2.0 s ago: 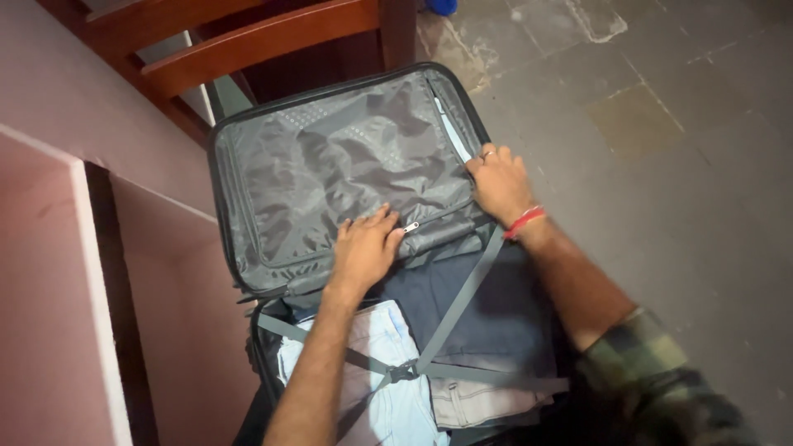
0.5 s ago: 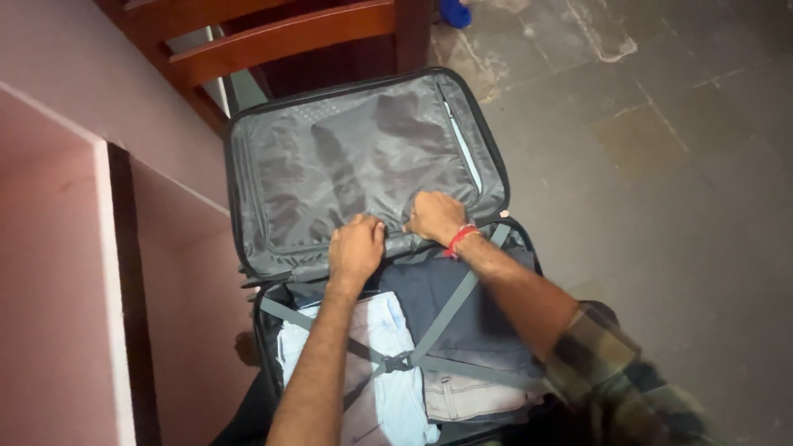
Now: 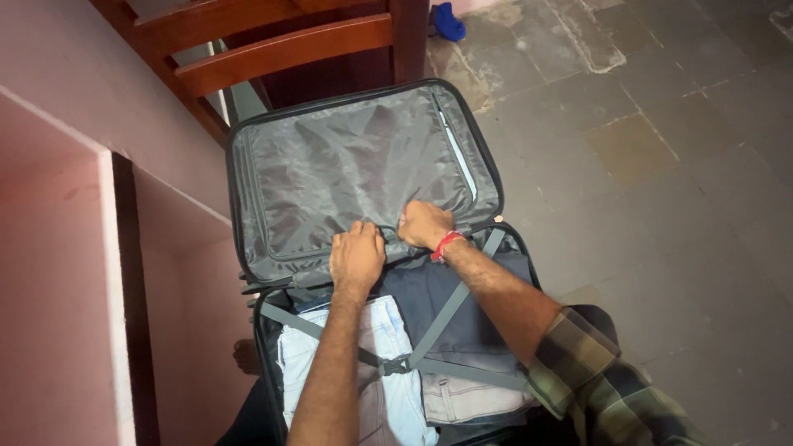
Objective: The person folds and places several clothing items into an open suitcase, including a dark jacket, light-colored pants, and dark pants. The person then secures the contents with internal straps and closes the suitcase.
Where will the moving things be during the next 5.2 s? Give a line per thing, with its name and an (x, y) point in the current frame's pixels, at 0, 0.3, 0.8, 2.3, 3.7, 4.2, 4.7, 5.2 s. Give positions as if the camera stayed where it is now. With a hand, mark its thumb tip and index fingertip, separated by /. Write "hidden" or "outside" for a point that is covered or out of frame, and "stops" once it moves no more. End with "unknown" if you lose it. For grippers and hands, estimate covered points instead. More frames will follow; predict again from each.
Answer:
dark grey hard-shell suitcase: (384, 263) (384, 263) (384, 263) (384, 263) (416, 240) (396, 247) (443, 328) (424, 344)
left hand: (379, 234)/(372, 234) (386, 232)/(380, 231) (399, 244)/(394, 225) (356, 372)/(321, 341) (330, 416)/(331, 415) (303, 390)/(315, 396) (276, 402)/(314, 391) (262, 404)/(314, 400)
right hand: (404, 232)/(407, 226) (418, 216)/(418, 215) (477, 153)/(473, 154) (492, 328)/(504, 289) (361, 91)/(367, 85) (444, 87)/(421, 70) outside outside

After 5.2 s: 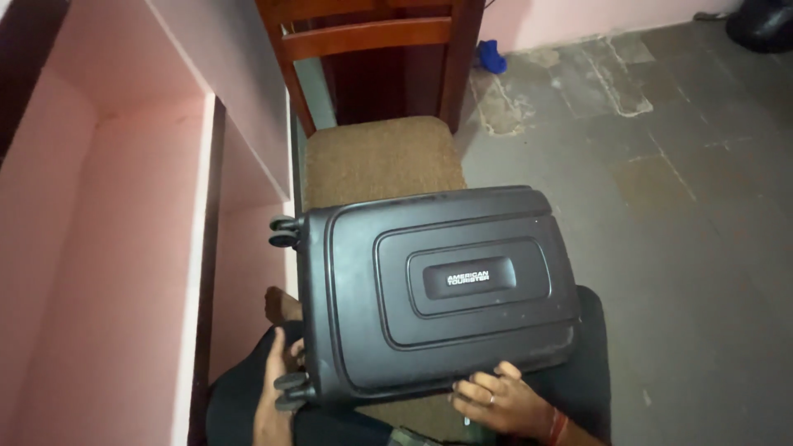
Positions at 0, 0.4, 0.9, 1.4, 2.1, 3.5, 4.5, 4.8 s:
dark grey hard-shell suitcase: (434, 294) (435, 305) (443, 307) (424, 219) (412, 198) (419, 172) stops
left hand: (278, 328)/(322, 339) (302, 329)/(317, 338) (304, 339)/(320, 337) (277, 261)/(293, 263) (289, 274)/(300, 278) (318, 230)/(324, 214) (308, 299)/(309, 282) (324, 312)/(325, 309)
right hand: (473, 410)/(455, 403) (579, 285)/(566, 278) (568, 276)/(545, 283) (563, 190)/(540, 193) (528, 153)/(507, 161) (375, 202)/(393, 162) (372, 201)/(388, 164) (369, 200)/(387, 163)

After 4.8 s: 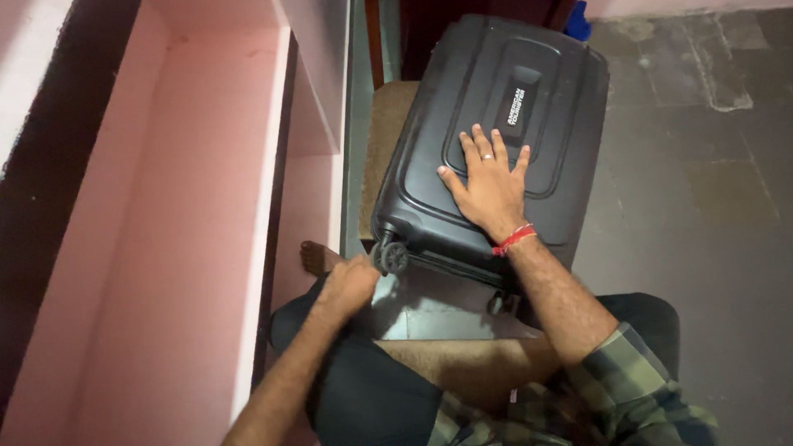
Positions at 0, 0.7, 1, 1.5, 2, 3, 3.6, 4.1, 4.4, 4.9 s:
dark grey hard-shell suitcase: (491, 151) (494, 160) (482, 169) (483, 161) (484, 153) (475, 163) (462, 164) stops
left hand: (369, 276)/(370, 272) (473, 316)/(473, 312) (459, 316)/(464, 310) (364, 249)/(368, 239) (338, 240)/(340, 239) (435, 277)/(430, 263) (403, 254)/(399, 258) (396, 220)/(343, 242) (374, 175)/(338, 159) (457, 219)/(388, 210)
right hand: (442, 172)/(467, 135) (568, 207)/(608, 180) (557, 257)/(526, 249) (465, 248)/(451, 252) (423, 225)/(416, 242) (434, 259)/(431, 276) (547, 265)/(550, 271) (590, 269)/(584, 262) (518, 328)/(511, 322) (464, 330)/(468, 329)

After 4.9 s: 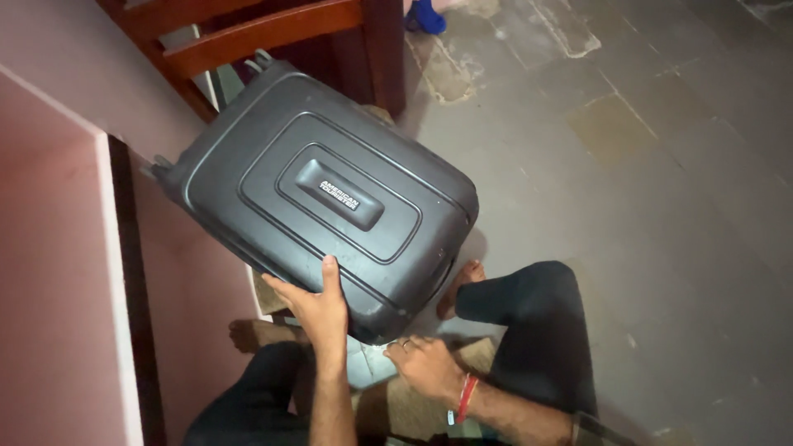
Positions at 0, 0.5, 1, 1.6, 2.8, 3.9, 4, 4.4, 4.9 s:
dark grey hard-shell suitcase: (325, 202) (322, 201) (336, 208) (332, 209) (301, 261) (361, 173) (358, 174) (334, 176) (334, 176)
left hand: (331, 260)/(265, 275) (323, 259)/(261, 268) (330, 264)/(265, 269) (326, 272)/(279, 288) (255, 375)/(238, 344) (454, 213)/(382, 241) (492, 218)/(420, 236) (393, 233)/(390, 223) (310, 208)/(275, 190)
right hand: (391, 359)/(396, 356) (477, 262)/(471, 251) (468, 178)/(460, 176) (443, 262)/(463, 235) (414, 302)/(444, 252) (476, 78)/(451, 91) (462, 65)/(450, 90) (378, 114)/(400, 64) (359, 181)/(365, 126)

